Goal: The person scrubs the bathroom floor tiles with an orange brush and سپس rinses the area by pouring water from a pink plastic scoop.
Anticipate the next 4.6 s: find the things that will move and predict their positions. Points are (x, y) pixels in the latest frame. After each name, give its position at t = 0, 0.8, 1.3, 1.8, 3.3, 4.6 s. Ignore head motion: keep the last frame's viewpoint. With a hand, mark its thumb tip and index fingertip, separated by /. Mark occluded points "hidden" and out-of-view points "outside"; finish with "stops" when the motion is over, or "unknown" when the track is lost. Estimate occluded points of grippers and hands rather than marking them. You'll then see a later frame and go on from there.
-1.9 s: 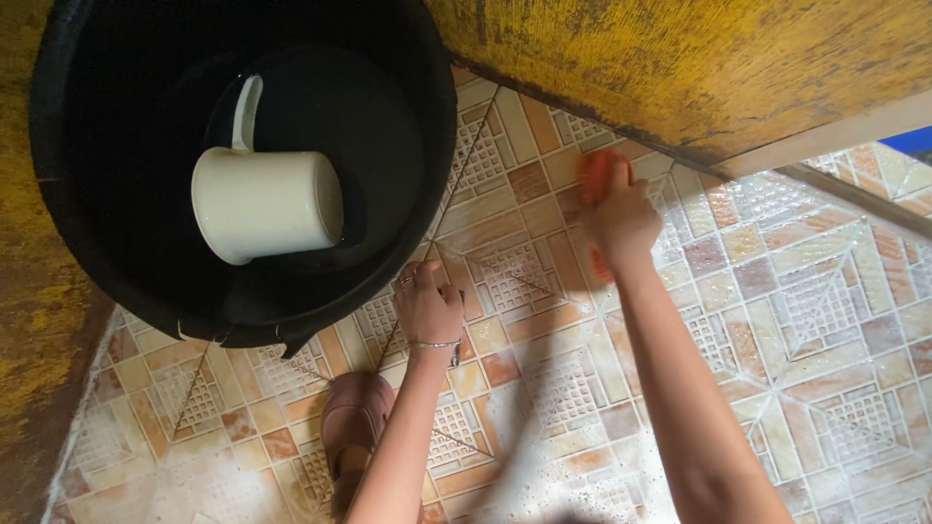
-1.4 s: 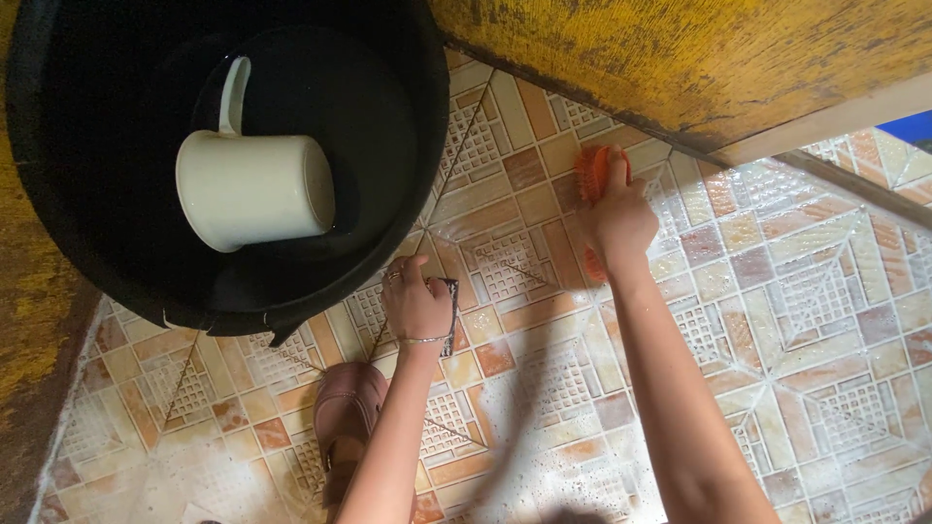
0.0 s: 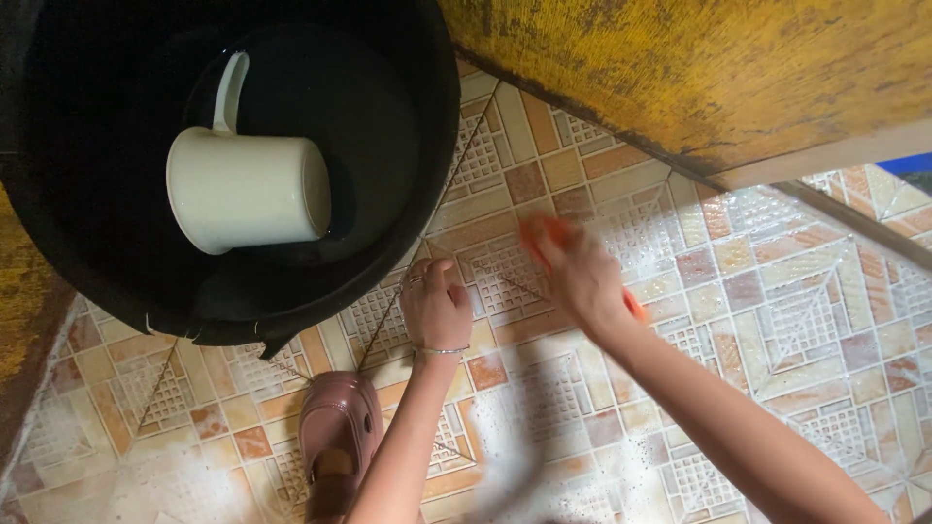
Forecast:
orange scrub brush: (580, 265) (545, 205) (549, 222) (568, 257) (575, 303) (601, 253)
right hand: (548, 260)/(533, 219) (526, 212)/(518, 183) (519, 221)/(511, 178) (526, 251)/(518, 219) (546, 297)/(519, 262) (568, 251)/(608, 218)

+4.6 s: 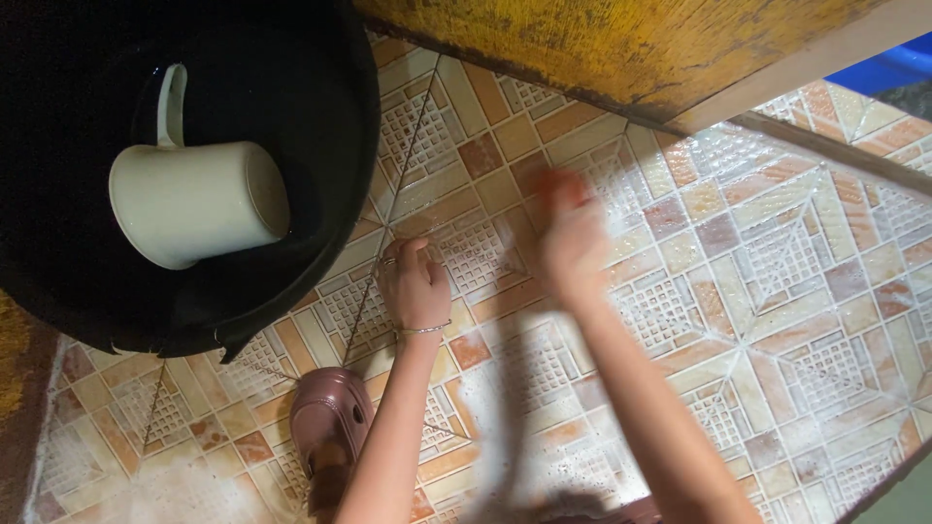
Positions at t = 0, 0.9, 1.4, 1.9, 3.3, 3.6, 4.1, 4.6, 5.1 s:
orange scrub brush: (565, 221) (590, 227) (562, 245) (468, 249) (532, 340) (628, 256) (683, 308) (759, 320) (757, 351)
small black scrub brush: hidden hidden (421, 318) (417, 319) (393, 337) stops
left hand: (428, 263)/(422, 240) (412, 260)/(407, 248) (415, 270)/(410, 252) (397, 272)/(388, 251) (451, 265)/(446, 242) (483, 264)/(483, 242) (548, 249)/(554, 228) (570, 263)/(580, 243) (573, 273)/(582, 253)
right hand: (533, 224)/(568, 185) (590, 218)/(596, 191) (556, 270)/(553, 217) (454, 256)/(441, 219) (520, 359)/(489, 316) (606, 267)/(631, 215) (667, 310)/(712, 272) (744, 315)/(812, 294) (735, 345)/(803, 327)

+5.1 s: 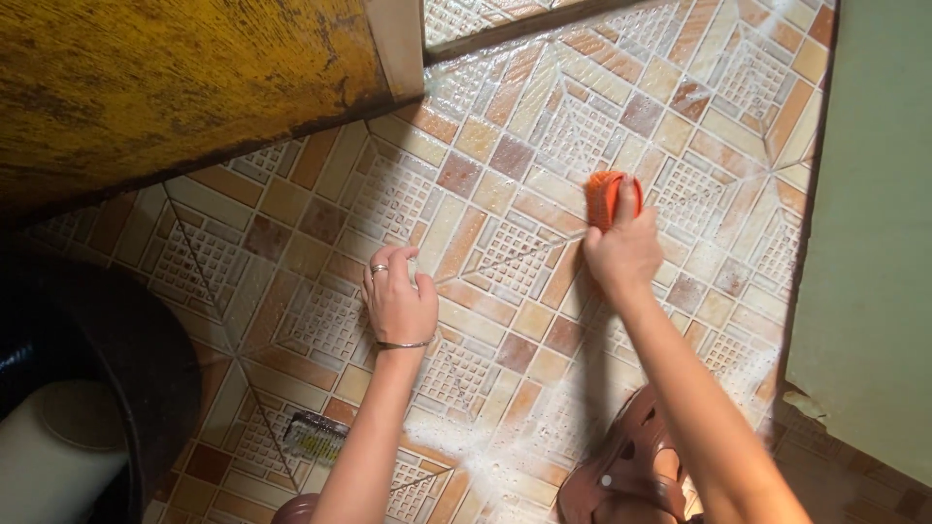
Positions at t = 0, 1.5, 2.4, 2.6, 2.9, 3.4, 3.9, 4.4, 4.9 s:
orange scrub brush: (615, 221) (447, 266) (828, 308) outside outside outside outside outside outside
small black scrub brush: (316, 438) (359, 360) (545, 417) hidden hidden outside outside outside outside
left hand: (418, 275)/(412, 252) (379, 348)/(323, 335) (594, 417)/(528, 240) outside unknown
right hand: (597, 228)/(631, 177) (436, 295)/(409, 238) (849, 354)/outside outside outside outside outside outside outside

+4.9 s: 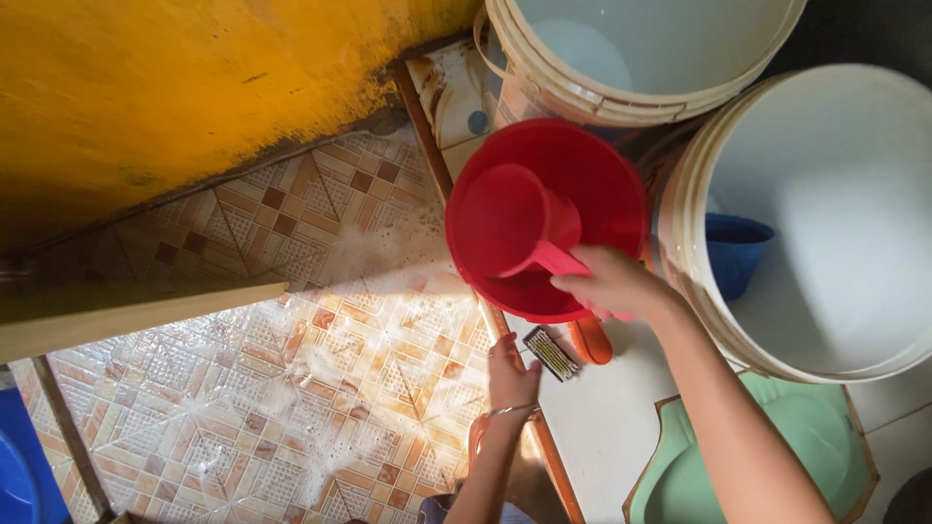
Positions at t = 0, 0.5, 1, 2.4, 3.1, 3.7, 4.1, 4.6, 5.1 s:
pink plastic scoop: (515, 223) (375, 292) (81, 282) outside (580, 55) outside (448, 121) (332, 125) (530, 16)
left hand: (545, 361)/(514, 333) (385, 369)/(375, 332) (299, 333)/(319, 334) (513, 122)/(475, 83) (503, 19)/outside (481, 58)/(452, 37) (337, 262)/(335, 245) (209, 447)/(212, 413) (203, 448)/(214, 410)
right hand: (561, 281)/(574, 286) (408, 411)/(423, 374) (175, 346)/(182, 317) (655, 128)/(648, 134) (529, 71)/(539, 80) (659, 69)/(660, 104) (583, 202)/(595, 223) (340, 146)/(355, 160) (480, 144)/(519, 151)

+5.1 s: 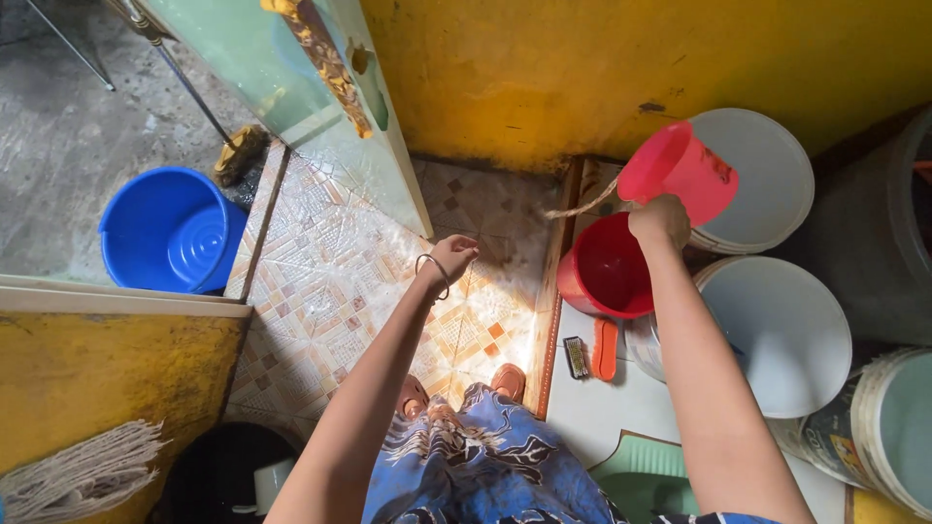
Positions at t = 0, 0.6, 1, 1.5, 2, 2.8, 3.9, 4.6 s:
pink plastic scoop: (679, 178) (642, 130) (544, 109) (499, 112) (644, 131) (683, 237) (702, 157) (485, 211)
left hand: (476, 250)/(474, 244) (481, 243)/(479, 239) (527, 182)/(526, 191) (476, 163)/(481, 149) (520, 190)/(512, 199) (670, 160)/(670, 125) (631, 179)/(617, 181) (434, 256)/(446, 249)
right hand: (638, 205)/(649, 215) (618, 205)/(631, 197) (559, 218)/(561, 205) (499, 151)/(497, 143) (662, 170)/(657, 165) (649, 213)/(650, 217) (703, 195)/(700, 205) (530, 222)/(541, 230)

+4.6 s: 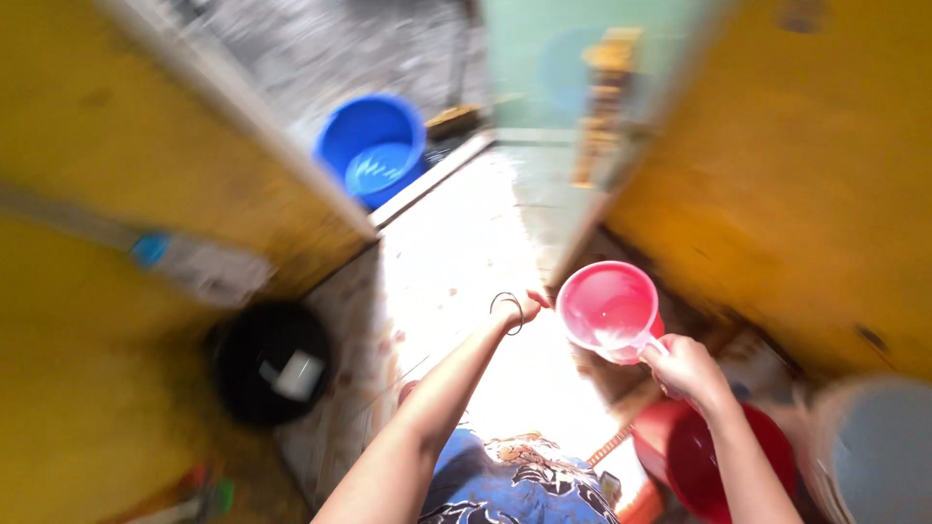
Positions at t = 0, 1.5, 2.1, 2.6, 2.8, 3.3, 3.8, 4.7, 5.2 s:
pink plastic scoop: (609, 309) (427, 117) (585, 268) (838, 458) outside outside outside outside outside
left hand: (535, 306)/(549, 308) (351, 259)/(356, 250) (450, 264)/(460, 262) (612, 311)/(620, 309) (666, 343)/(671, 342) (843, 473)/(849, 465) outside outside outside
right hand: (642, 348)/(646, 362) (444, 185)/(447, 164) (578, 323)/(576, 332) (784, 500)/(768, 508) outside outside outside outside outside

